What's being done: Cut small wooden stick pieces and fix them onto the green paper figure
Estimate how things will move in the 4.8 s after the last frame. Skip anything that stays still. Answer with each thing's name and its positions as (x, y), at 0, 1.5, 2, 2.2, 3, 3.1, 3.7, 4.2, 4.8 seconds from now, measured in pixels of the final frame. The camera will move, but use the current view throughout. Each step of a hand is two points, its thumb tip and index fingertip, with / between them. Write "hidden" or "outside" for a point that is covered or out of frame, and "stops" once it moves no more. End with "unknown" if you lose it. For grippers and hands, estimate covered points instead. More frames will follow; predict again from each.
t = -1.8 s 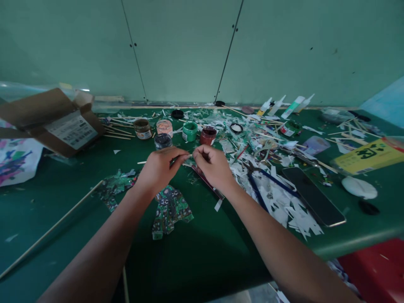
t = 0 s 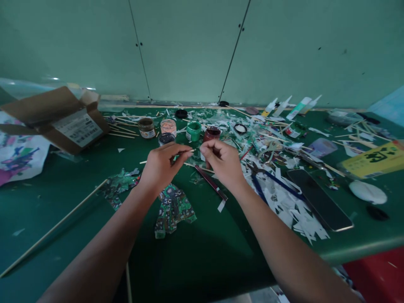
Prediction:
left hand: (190, 153)/(193, 150) (193, 155)/(197, 151) (194, 157)/(196, 153) (193, 154)/(196, 148) (183, 138)/(180, 142) (182, 139)/(182, 144) (189, 144)/(188, 146) (188, 154)/(192, 155) (189, 160)/(193, 161)
right hand: (201, 147)/(200, 154) (203, 142)/(202, 159) (204, 143)/(199, 159) (206, 142)/(202, 153) (191, 159)/(194, 166) (192, 158)/(194, 168) (188, 159)/(191, 163) (197, 152)/(196, 149) (199, 159)/(204, 169)

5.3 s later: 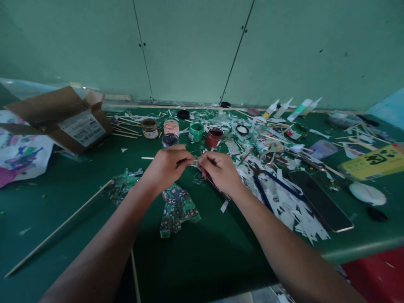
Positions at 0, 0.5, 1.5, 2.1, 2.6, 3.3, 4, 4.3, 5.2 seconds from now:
short wooden stick: (181, 160) (178, 154) (191, 162) (189, 163) (189, 161) (187, 158) (337, 291) outside (179, 148)
blue-handled pliers: (267, 181) (267, 181) (265, 185) (293, 179) (308, 172) hidden hidden hidden (211, 151)
left hand: (191, 160)/(194, 163) (190, 152)/(192, 151) (200, 162)/(203, 162) (199, 162)/(203, 161) (199, 161)/(203, 159) (196, 155)/(173, 172) unknown
right hand: (198, 157)/(201, 170) (206, 144)/(204, 156) (262, 197)/(266, 164) (274, 182)/(274, 173) (290, 159)/(299, 156) outside/(382, 24) unknown

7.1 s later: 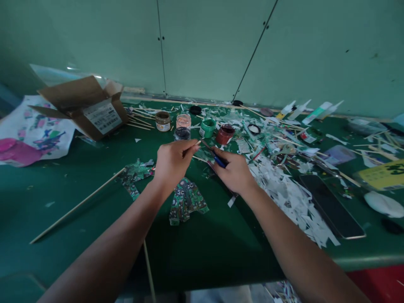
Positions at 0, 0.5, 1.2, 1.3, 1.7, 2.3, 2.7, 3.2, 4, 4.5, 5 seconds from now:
short wooden stick: (195, 145) (194, 143) (198, 143) (199, 142) (190, 166) (202, 142) (197, 139) (203, 143) (202, 145) (194, 146) (199, 140)
blue-handled pliers: (215, 157) (215, 154) (216, 154) (217, 154) (222, 158) (218, 155) (222, 152) (221, 154) (222, 157) (215, 157) (222, 153)
left hand: (196, 147)/(199, 143) (194, 145)/(196, 151) (199, 145)/(196, 158) (197, 146)/(195, 158) (205, 150)/(206, 166) (199, 146)/(197, 159) (198, 141)/(200, 153) (203, 141)/(206, 153) (202, 143)/(204, 154) (195, 144)/(197, 152) (198, 139)/(203, 145)
right hand: (214, 163)/(206, 149) (212, 163)/(205, 156) (215, 163)/(208, 161) (214, 164)/(208, 163) (220, 164)/(208, 150) (215, 165)/(206, 158) (215, 159)/(211, 141) (220, 162)/(210, 142) (218, 163)/(209, 147) (211, 164)/(206, 148) (217, 160)/(211, 141)

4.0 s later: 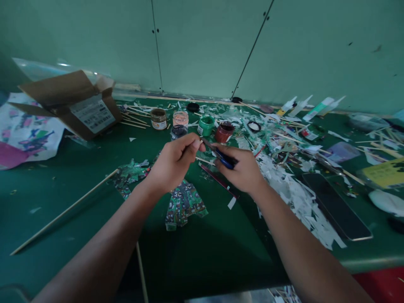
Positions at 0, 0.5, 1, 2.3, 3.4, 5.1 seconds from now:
short wooden stick: (199, 144) (191, 146) (196, 139) (188, 146) (185, 155) (187, 155)
blue-handled pliers: (221, 157) (214, 157) (220, 152) (230, 152) (233, 161) (233, 161)
left hand: (200, 142)/(202, 154) (192, 144)/(194, 152) (195, 138)/(201, 144) (200, 143)/(182, 160) (190, 157)/(191, 152) (195, 155)/(198, 155)
right hand: (217, 163)/(208, 146) (209, 165)/(204, 147) (216, 160)/(210, 140) (224, 158)/(226, 139) (205, 163)/(198, 160) unknown

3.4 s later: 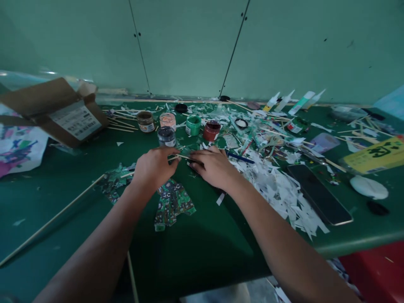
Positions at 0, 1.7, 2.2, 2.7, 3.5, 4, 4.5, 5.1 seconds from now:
short wooden stick: (172, 157) (174, 157) (174, 158) (174, 157) (181, 158) (181, 155) stops
left hand: (177, 159)/(179, 153) (181, 156)/(185, 156) (180, 158)/(185, 157) (182, 157)/(186, 156) (194, 159)/(195, 155) (191, 154)/(189, 155) (193, 156)/(191, 156) (194, 155)/(195, 152)

